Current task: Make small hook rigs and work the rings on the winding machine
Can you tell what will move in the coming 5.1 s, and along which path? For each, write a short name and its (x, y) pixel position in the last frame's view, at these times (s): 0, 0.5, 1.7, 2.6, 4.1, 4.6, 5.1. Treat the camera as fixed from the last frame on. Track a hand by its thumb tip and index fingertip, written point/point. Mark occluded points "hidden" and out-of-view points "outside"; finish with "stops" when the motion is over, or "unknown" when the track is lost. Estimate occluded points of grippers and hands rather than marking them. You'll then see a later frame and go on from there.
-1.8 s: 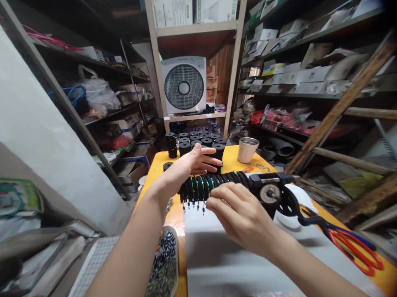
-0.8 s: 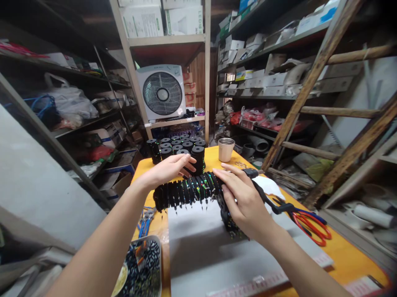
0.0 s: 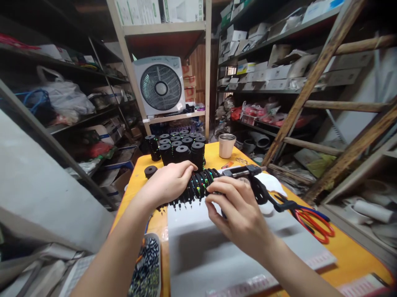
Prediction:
left hand: (194, 167)/(197, 171) (195, 165)/(197, 171) (192, 170)/(192, 176) (191, 192)/(187, 168) (193, 201)/(191, 178) stops
right hand: (214, 200)/(211, 199) (227, 191)/(214, 173) (237, 235)/(230, 236) (235, 237)/(230, 237) (203, 182)/(202, 185) stops

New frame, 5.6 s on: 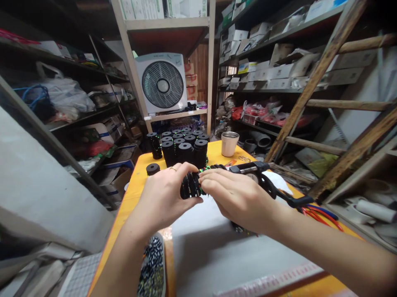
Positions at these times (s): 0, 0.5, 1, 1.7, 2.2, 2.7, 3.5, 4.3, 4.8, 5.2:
row of black foam line spools: (194, 183) (195, 183) (200, 183) (203, 180) (205, 182) (203, 184) (203, 182) (204, 181) stops
left hand: (198, 194)/(197, 173) (198, 194)/(196, 175) (199, 196)/(196, 174) (200, 199)/(207, 163) (207, 193)/(212, 167) (204, 192)/(213, 174) (206, 193)/(209, 172) (206, 192)/(209, 172) (207, 193)/(210, 171) (209, 194)/(209, 169)
right hand: (213, 189)/(207, 197) (210, 206)/(203, 193) (262, 236)/(265, 238) (244, 193)/(245, 189) (230, 186)/(235, 183) (235, 194)/(236, 195) (231, 202)/(227, 203) (225, 185)/(231, 188) (262, 212)/(260, 212) (271, 231)/(269, 235)

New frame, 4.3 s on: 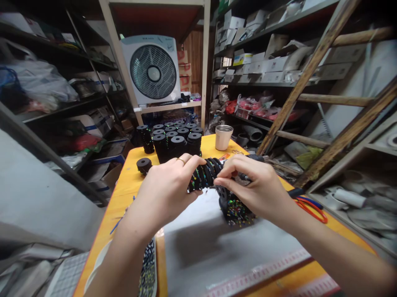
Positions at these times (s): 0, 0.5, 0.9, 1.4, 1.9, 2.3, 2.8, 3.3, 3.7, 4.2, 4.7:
right hand: (218, 180)/(225, 183) (257, 207)/(255, 207) (263, 223)/(261, 227) (232, 179)/(227, 178) (226, 179)/(227, 185) (226, 177)/(227, 180) (226, 177)/(227, 180) (223, 182)/(226, 190) (229, 185)/(219, 180) (233, 190)/(218, 175) (262, 217)/(259, 219)

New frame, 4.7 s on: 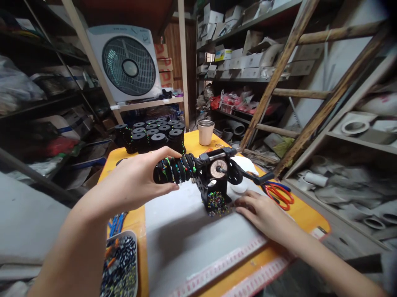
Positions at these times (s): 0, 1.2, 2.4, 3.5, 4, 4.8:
left hand: (176, 185)/(178, 159) (186, 185)/(190, 153) stops
right hand: (238, 206)/(236, 208) (218, 174)/(216, 171) (203, 165)/(206, 162) (205, 164)/(203, 164) (209, 164)/(207, 160) (206, 177)/(200, 176)

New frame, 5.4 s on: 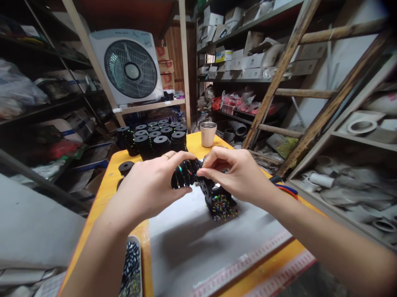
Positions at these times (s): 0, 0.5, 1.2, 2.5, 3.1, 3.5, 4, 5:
row of black foam line spools: (181, 174) (177, 175) (172, 177) (164, 177) (164, 179) (163, 179) (169, 177) (170, 177)
left hand: (189, 186)/(194, 160) (181, 192)/(189, 157) (171, 191)/(170, 160) (173, 194)/(171, 164) (173, 192)/(172, 166) (176, 190)/(172, 168) (174, 192)/(173, 167) (175, 196)/(171, 163)
right hand: (199, 173)/(207, 173) (244, 209)/(238, 213) (240, 207)/(235, 209) (183, 176)/(181, 178) (185, 187)/(181, 192) (185, 199)/(176, 189) (220, 219)/(222, 224) (219, 238)/(212, 242)

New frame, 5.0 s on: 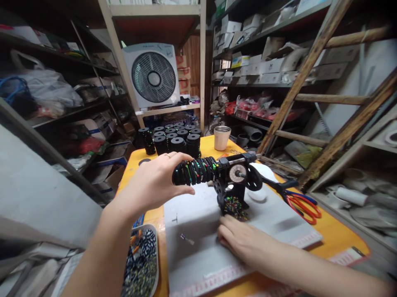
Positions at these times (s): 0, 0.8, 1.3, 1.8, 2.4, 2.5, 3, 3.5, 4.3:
row of black foam line spools: (189, 172) (180, 175) (180, 176) (180, 176) (179, 178) (179, 178) (178, 177) (186, 174) (200, 170)
left hand: (193, 189)/(190, 160) (188, 189)/(181, 164) (186, 189)/(181, 167) (186, 189)/(180, 168) (185, 189)/(181, 169) (185, 189)/(181, 169) (184, 189)/(181, 167) (187, 193)/(181, 163) (206, 183)/(206, 155)
right hand: (229, 236)/(222, 238) (200, 177)/(194, 176) (186, 167)/(184, 169) (183, 169)/(183, 170) (186, 171)/(185, 174) (186, 172)/(185, 174) (191, 182)/(184, 181) (221, 230)/(219, 233) (235, 187)/(229, 187)

